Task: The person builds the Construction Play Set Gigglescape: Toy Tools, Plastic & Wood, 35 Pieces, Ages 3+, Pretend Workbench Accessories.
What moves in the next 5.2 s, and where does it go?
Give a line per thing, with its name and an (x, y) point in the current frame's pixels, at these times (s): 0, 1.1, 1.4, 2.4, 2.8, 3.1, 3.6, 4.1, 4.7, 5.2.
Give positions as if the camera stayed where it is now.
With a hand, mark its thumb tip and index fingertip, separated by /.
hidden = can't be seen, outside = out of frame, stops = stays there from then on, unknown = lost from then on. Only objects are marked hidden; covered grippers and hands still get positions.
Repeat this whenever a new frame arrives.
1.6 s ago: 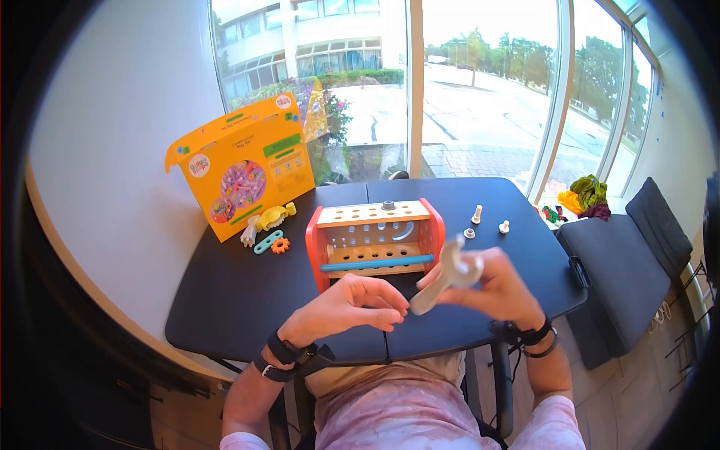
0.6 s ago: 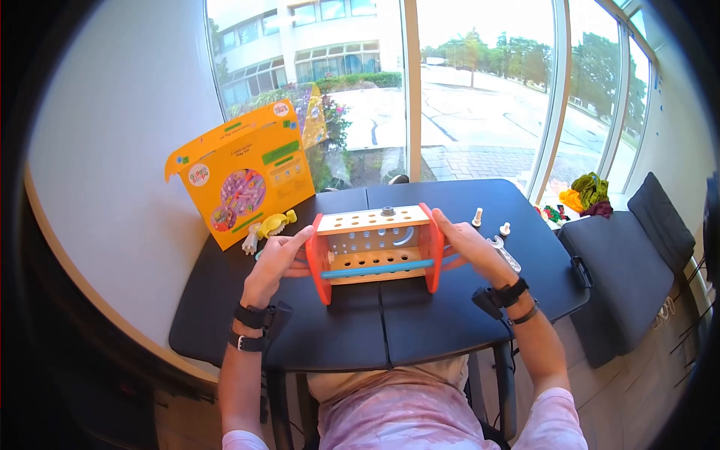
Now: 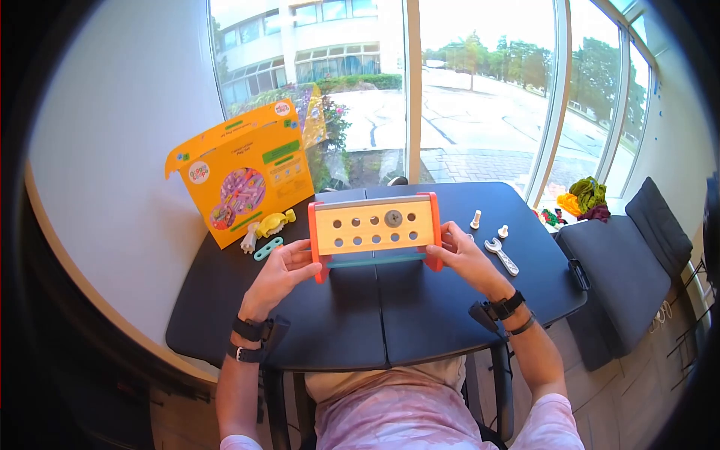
long white toy bolt: (476, 220) (476, 220) (476, 220) (476, 221) (466, 210) (463, 214) (456, 238) (445, 245) (378, 269) (359, 258)
orange toy gear: (280, 252) (280, 252) (280, 252) (280, 252) (280, 252) (282, 250) (290, 272) (285, 267) (354, 251) (357, 244)
left hand: (321, 267)/(321, 243) (326, 273)/(326, 251) (326, 273)/(326, 250) (269, 245)/(265, 232) (275, 251)/(269, 244) (283, 259)/(280, 256) (293, 279)/(286, 265) (283, 266)/(279, 260) (342, 254)/(340, 247) (349, 253)/(344, 245)
right hand: (429, 249)/(431, 238) (423, 260)/(423, 240) (423, 260)/(423, 240) (474, 217)/(480, 212) (466, 202)/(461, 200) (465, 213)/(460, 209) (468, 238)/(457, 232) (465, 247)/(454, 236) (388, 280)/(389, 271) (362, 266)/(366, 258)

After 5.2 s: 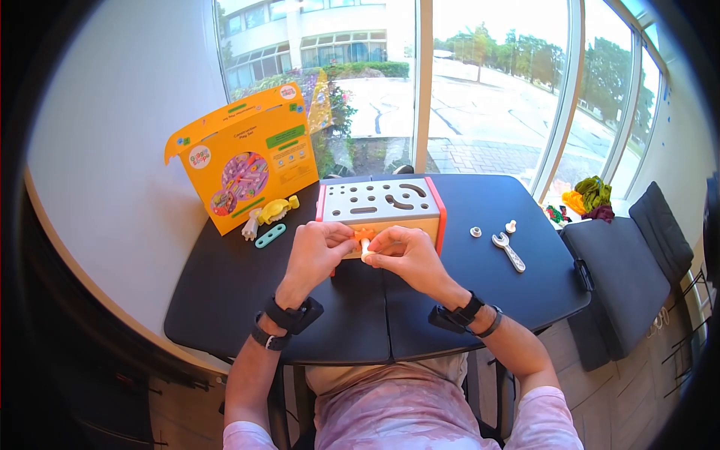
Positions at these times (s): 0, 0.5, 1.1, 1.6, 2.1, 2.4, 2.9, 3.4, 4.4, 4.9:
short white toy bolt: (511, 226) (511, 226) (511, 226) (511, 226) (511, 226) (511, 226) (511, 226) (511, 226) (507, 223) (441, 184)
yellow and gray toy saw: (271, 211) (271, 211) (271, 211) (271, 211) (271, 211) (271, 211) (274, 210) (285, 174) (263, 219) (264, 218)
left hand: (354, 243)/(350, 235) (344, 233)/(335, 223) (330, 227)/(335, 213) (331, 226)/(335, 212) (330, 226)/(334, 210) (299, 209)/(293, 192) (256, 227)/(250, 227) (276, 202)/(273, 208) (244, 237)/(237, 235) (262, 221)/(244, 215)
right hand: (369, 258)/(373, 250) (367, 247)/(379, 205) (367, 248)/(376, 210) (366, 247)/(375, 209) (416, 225)/(411, 199) (456, 221)/(454, 194) (440, 225)/(430, 199) (435, 232)/(426, 208) (509, 224)/(505, 220) (441, 189)/(436, 180)

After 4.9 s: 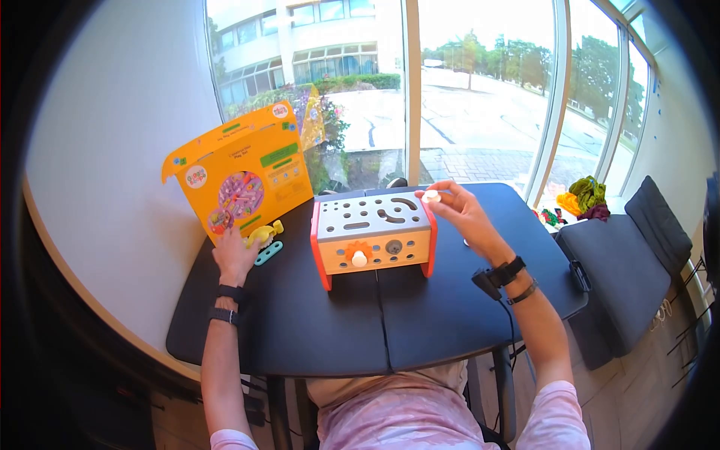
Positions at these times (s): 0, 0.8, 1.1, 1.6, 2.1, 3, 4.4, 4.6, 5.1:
short white toy bolt: (431, 198) (415, 209) stops
left hand: (259, 239)/(242, 233) (338, 220)/(339, 205) stops
right hand: (431, 203)/(426, 193) (419, 212)/(413, 202) (415, 212)/(421, 212) (410, 211)/(422, 209) (418, 208)/(417, 207) (414, 208)/(421, 209) (409, 206)/(423, 206) (410, 204)/(416, 204) (415, 212)/(420, 210)

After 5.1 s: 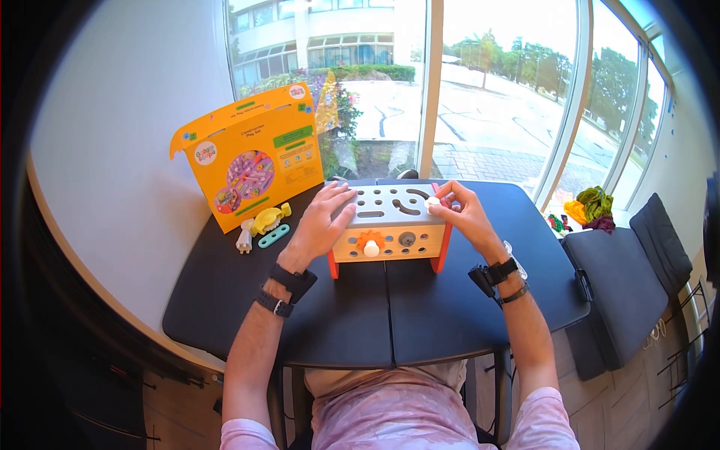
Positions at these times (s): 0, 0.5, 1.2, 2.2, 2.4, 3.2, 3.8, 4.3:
short white toy bolt: (433, 205) (434, 205) (433, 205) (418, 156) stops
yellow and gray toy saw: (264, 222) (264, 222) (264, 222) (267, 218) (265, 222) (345, 165) (342, 173) (364, 153)
right hand: (432, 205)/(437, 204) (433, 210)/(434, 198) (428, 212)/(437, 204) (438, 220)/(442, 190) (434, 227)/(441, 188) (431, 231)/(439, 190) (431, 233)/(437, 191) (443, 212)/(453, 180)

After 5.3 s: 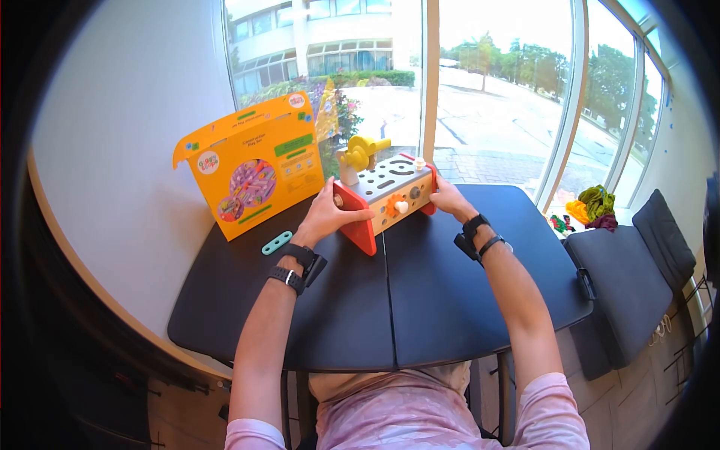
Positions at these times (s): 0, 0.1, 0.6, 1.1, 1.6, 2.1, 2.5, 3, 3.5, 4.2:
teal three-hole strip: (277, 243) (277, 243) (277, 243) (277, 243) (280, 240) (357, 189) (372, 184) stops
left hand: (372, 216)/(332, 180) (373, 214)/(332, 179) (376, 212)/(332, 177) (352, 221)/(311, 182) (277, 251)/(268, 243) (347, 199)/(346, 187) (355, 191)/(358, 181) (364, 205)/(352, 179) stops
right hand: (432, 196)/(427, 177) (431, 194)/(425, 176) (428, 192)/(422, 175) (429, 194)/(436, 172) (436, 207)/(442, 181) (401, 191)/(393, 181) (389, 193)/(384, 188) (389, 190)/(387, 185) (391, 189)/(390, 182) (445, 181)/(442, 169)

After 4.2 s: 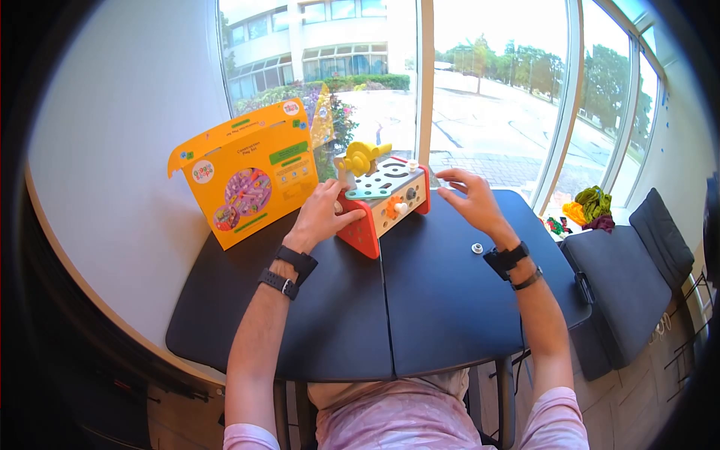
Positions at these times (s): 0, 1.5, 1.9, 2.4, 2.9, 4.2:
gray toy wrench: (510, 266) (510, 266) (510, 266) (485, 249) (441, 236) (405, 229)
small gray toy nut: (477, 247) (394, 243) stops
left hand: (362, 214)/(348, 189) (347, 323)/(336, 310) (343, 327)/(332, 315) (345, 328)/(333, 316) stops
right hand: (440, 189)/(438, 177) (398, 264)/(390, 250) (423, 253)/(419, 238) (466, 260)/(468, 263) (445, 248)/(438, 246) (433, 218)/(423, 219)

